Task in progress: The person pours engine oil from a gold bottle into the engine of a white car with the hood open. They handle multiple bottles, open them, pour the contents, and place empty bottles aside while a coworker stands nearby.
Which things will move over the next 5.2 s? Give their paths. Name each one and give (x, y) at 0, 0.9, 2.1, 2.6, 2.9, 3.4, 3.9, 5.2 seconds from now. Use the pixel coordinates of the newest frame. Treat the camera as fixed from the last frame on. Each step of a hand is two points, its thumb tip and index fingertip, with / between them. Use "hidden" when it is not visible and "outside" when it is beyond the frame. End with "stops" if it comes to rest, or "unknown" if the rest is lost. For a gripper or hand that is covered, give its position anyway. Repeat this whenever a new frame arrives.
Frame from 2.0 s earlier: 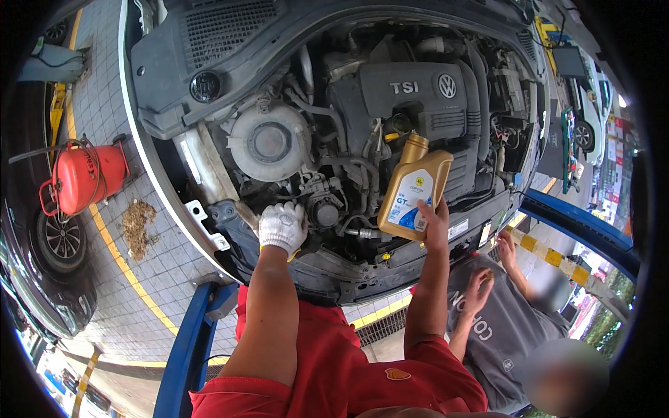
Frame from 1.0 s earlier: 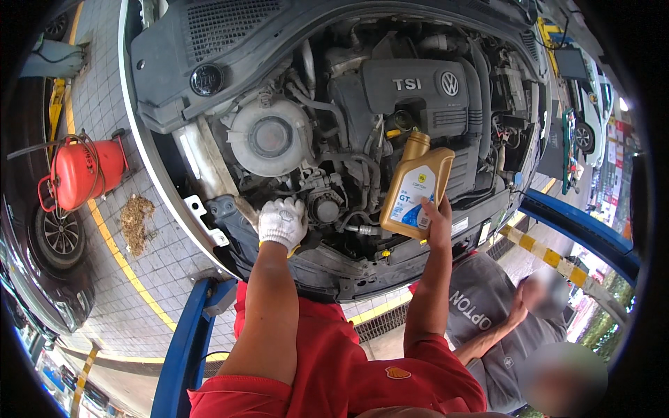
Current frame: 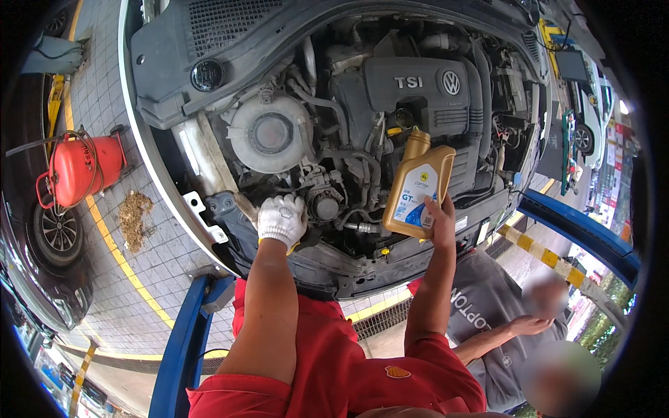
gold engine oil bottle: (419, 185) (423, 186) (421, 182) (424, 180) (424, 179) (426, 174) (430, 170) (439, 131)
right hand: (426, 198)/(428, 184) (430, 197)/(433, 183) (429, 190)/(429, 178) (434, 187)/(435, 176) (433, 185)/(433, 175) (434, 179)/(436, 169) (435, 175)/(442, 165) (463, 156)/(462, 115)

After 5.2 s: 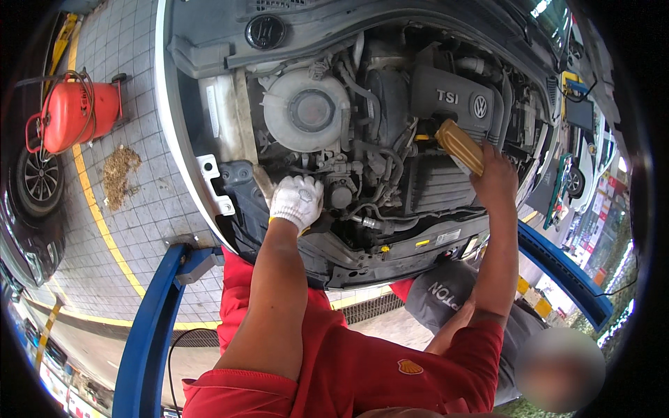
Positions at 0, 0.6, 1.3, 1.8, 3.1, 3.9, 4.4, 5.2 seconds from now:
gold engine oil bottle: (461, 147) (462, 144) (460, 168) (377, 277) (378, 323) (378, 272) (391, 246) (406, 270)
left hand: (319, 199)/(311, 192) (320, 200)/(312, 192) (316, 193)/(305, 188) (308, 249)/(310, 224) (349, 317)/(329, 283) (326, 279)/(324, 253) (262, 227)/(281, 233) (320, 286)/(316, 262)
right hand: (478, 175)/(485, 139) (483, 170)/(484, 131) (457, 192)/(484, 172) (350, 283)/(380, 255) (289, 337)/(278, 309) (369, 274)/(383, 258) (394, 251)/(407, 243) (348, 287)/(356, 281)

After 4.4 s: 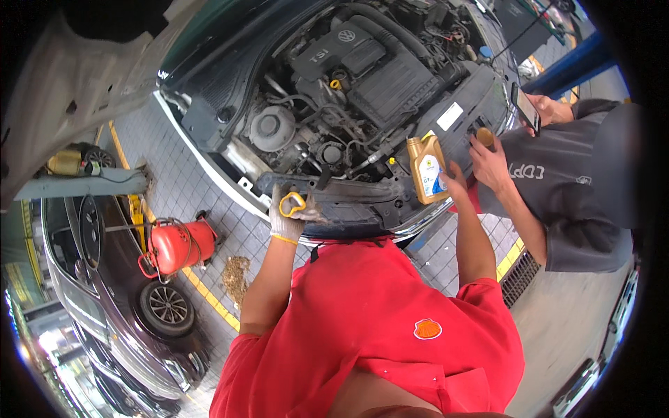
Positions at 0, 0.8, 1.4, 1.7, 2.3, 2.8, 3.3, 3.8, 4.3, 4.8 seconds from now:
gold engine oil bottle: (429, 169) (491, 112) stops
black oil filler cap: (226, 114) (226, 114) (226, 114) (226, 114) (226, 114) (226, 114) (219, 115) (281, 126) (336, 144) (343, 73)
left hand: (274, 186)/(292, 187) (304, 186)/(307, 181) (347, 206)/(342, 210) (354, 204)/(345, 207) (361, 210)/(358, 214) (255, 124)/(235, 129) (217, 107)/(214, 111) (272, 139)/(287, 109) (337, 163)/(333, 136) (323, 175)/(319, 171)
right hand: (440, 173)/(449, 161) (342, 185)/(346, 178) (333, 190)/(327, 189) (331, 162)/(323, 157) (329, 156)/(306, 158) (354, 167)/(339, 174) (369, 177)/(360, 180) (316, 134)/(314, 130) (340, 140)/(346, 136) (350, 75)/(347, 72)

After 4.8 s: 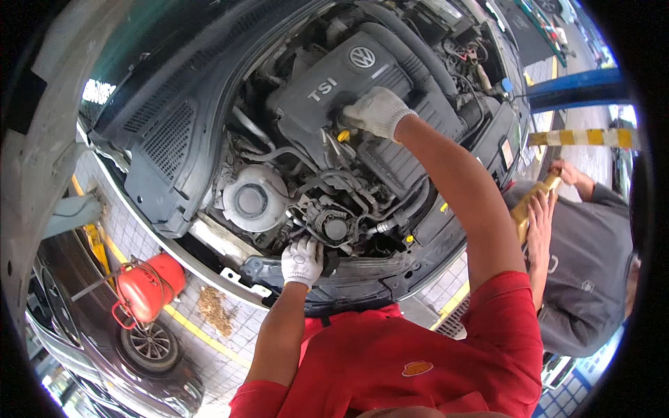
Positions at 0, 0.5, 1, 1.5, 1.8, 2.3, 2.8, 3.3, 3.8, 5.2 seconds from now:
left hand: (320, 247)/(313, 239) (319, 246)/(313, 242) (321, 246)/(314, 245) (321, 246)/(314, 243) (322, 245)/(316, 244) (321, 248)/(315, 246) (315, 244)/(308, 244) (313, 239)/(306, 233) (331, 265)/(314, 250) (545, 266)/(536, 263)
right hand: (358, 119)/(352, 112) (341, 113)/(342, 109) (344, 116)/(344, 112) (349, 108)/(352, 107) (358, 125)/(344, 107) (354, 121)/(349, 112) (366, 195)/(365, 176) (417, 378)/(412, 379) (399, 366)/(392, 366) (542, 281)/(539, 272)

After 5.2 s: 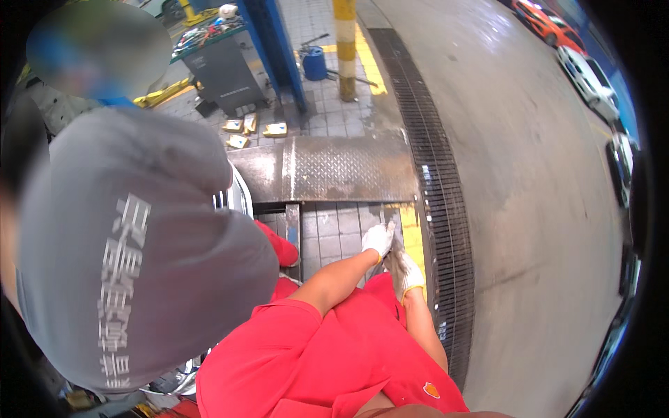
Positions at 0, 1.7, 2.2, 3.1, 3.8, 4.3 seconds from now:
left hand: (394, 219)/(387, 226) (223, 77)/(229, 71) (238, 67)/(234, 73) (183, 121)/(187, 124) (172, 127)/(176, 128) (126, 121)/(126, 124)
right hand: (403, 245)/(392, 237) (246, 72)/(249, 77) (237, 76)/(239, 83) (191, 38)/(195, 34) (178, 84)/(182, 86) (148, 98)/(153, 101)

